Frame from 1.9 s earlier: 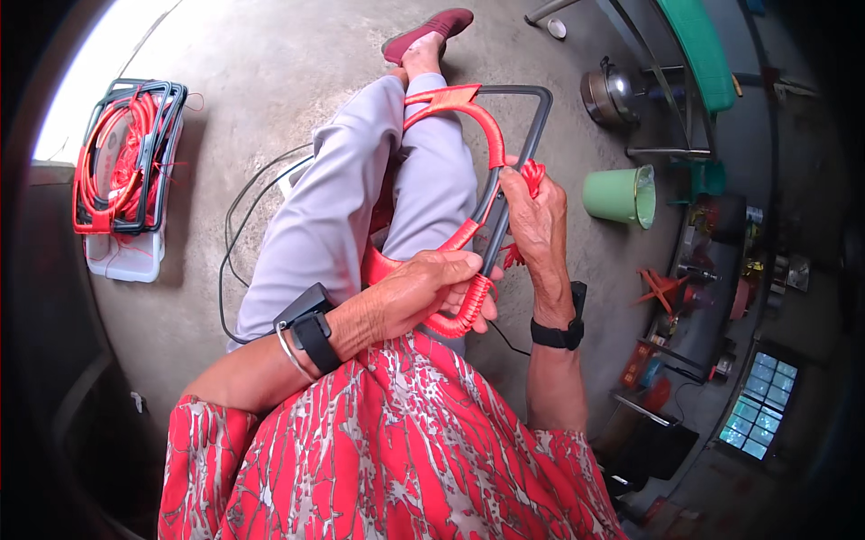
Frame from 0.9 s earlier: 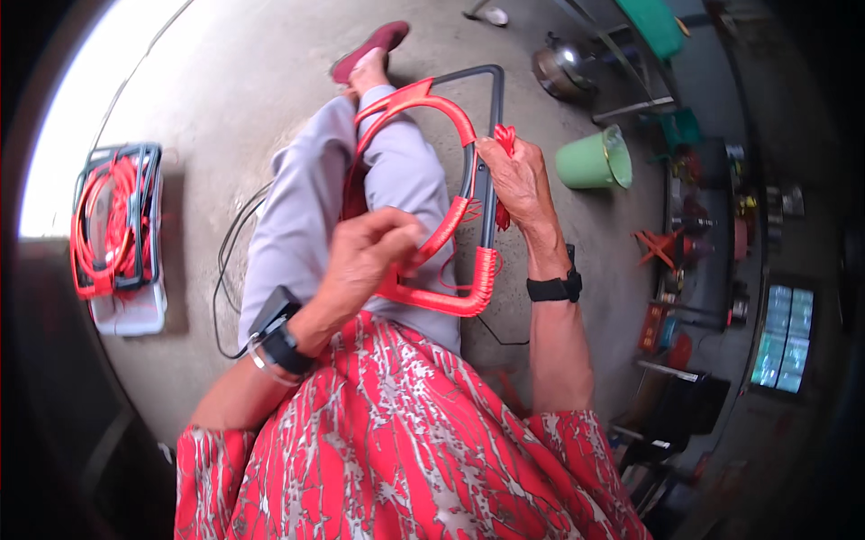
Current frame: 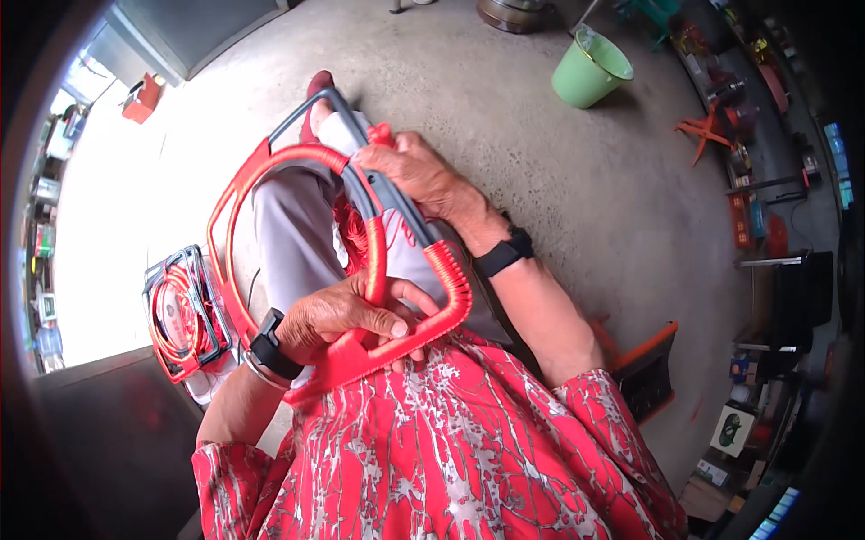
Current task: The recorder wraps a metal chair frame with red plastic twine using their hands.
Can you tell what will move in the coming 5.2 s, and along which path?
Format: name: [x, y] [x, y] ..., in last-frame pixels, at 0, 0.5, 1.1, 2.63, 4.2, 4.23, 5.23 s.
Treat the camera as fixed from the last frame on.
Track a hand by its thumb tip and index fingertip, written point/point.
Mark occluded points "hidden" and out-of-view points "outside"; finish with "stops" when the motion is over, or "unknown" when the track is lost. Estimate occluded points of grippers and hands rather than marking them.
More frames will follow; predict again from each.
metal chair frame partly wrapped in red twine: [338, 246] [337, 253] [334, 250] [320, 261] [311, 259] stops
bundle of red plastic twine: [380, 138] [475, 246] [446, 267] [501, 286] [455, 272] [456, 272] [451, 233]
left hand: [415, 330]/[434, 317] [418, 349]/[438, 342] [403, 217]/[424, 211] [379, 186]/[394, 192] [363, 182]/[380, 185] [365, 181]/[381, 186] [359, 180]/[371, 183]
right hand: [356, 153]/[358, 170] [443, 243]/[436, 262] [417, 274]/[411, 303] [468, 278]/[466, 296] [434, 262]/[413, 291] [432, 263]/[415, 292] [415, 229]/[423, 247]

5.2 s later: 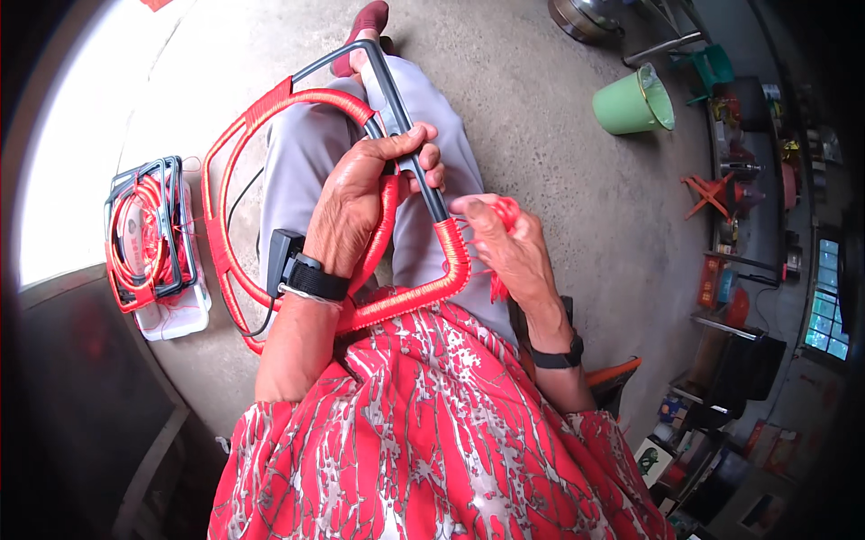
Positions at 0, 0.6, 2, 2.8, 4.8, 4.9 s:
metal chair frame partly wrapped in red twine: [335, 200] [328, 201] [320, 202] [309, 178] [361, 171] [361, 172]
bundle of red plastic twine: [503, 217] [470, 226] [506, 292] [543, 269] [531, 296] [531, 296]
left hand: [423, 129]/[433, 137] [430, 135]/[439, 144] [401, 117]/[421, 125] [363, 71]/[396, 80] [448, 100]/[458, 117] [448, 101]/[458, 118]
right hand: [471, 202]/[464, 221] [440, 219]/[436, 254] [469, 286]/[465, 292] [516, 271]/[501, 255] [499, 283]/[488, 285] [500, 283]/[488, 285]

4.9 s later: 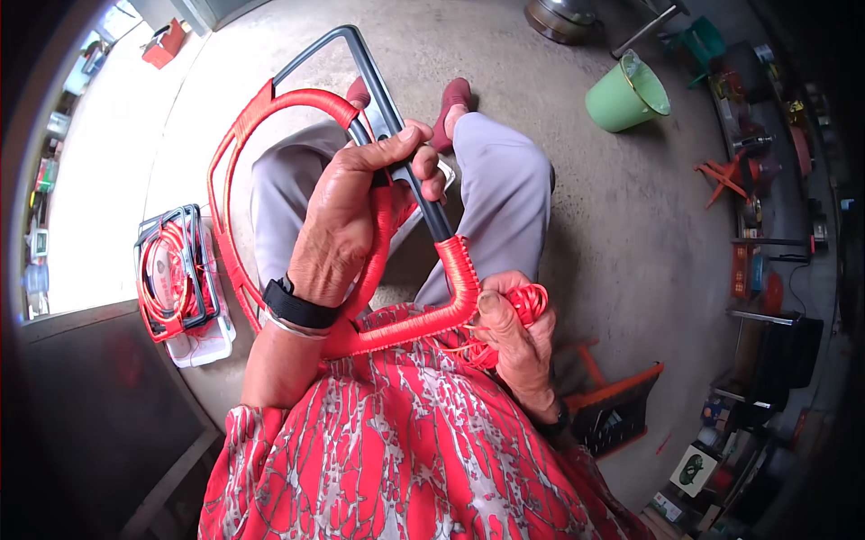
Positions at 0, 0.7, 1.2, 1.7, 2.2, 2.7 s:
metal chair frame partly wrapped in red twine: [341, 202] [346, 214] [342, 222] [341, 226] [331, 216] [345, 211]
bundle of red plastic twine: [523, 305] [525, 325] [505, 356] [499, 358] [521, 323] [532, 323]
left hand: [409, 126]/[423, 141] [410, 131]/[421, 146] [407, 140]/[421, 152] [408, 142]/[422, 155] [393, 130]/[408, 140] [434, 121]/[447, 135]
right hand: [488, 294]/[480, 299] [487, 319]/[474, 311] [466, 326]/[480, 308] [472, 321]/[481, 310] [482, 309]/[477, 298] [487, 321]/[483, 318]

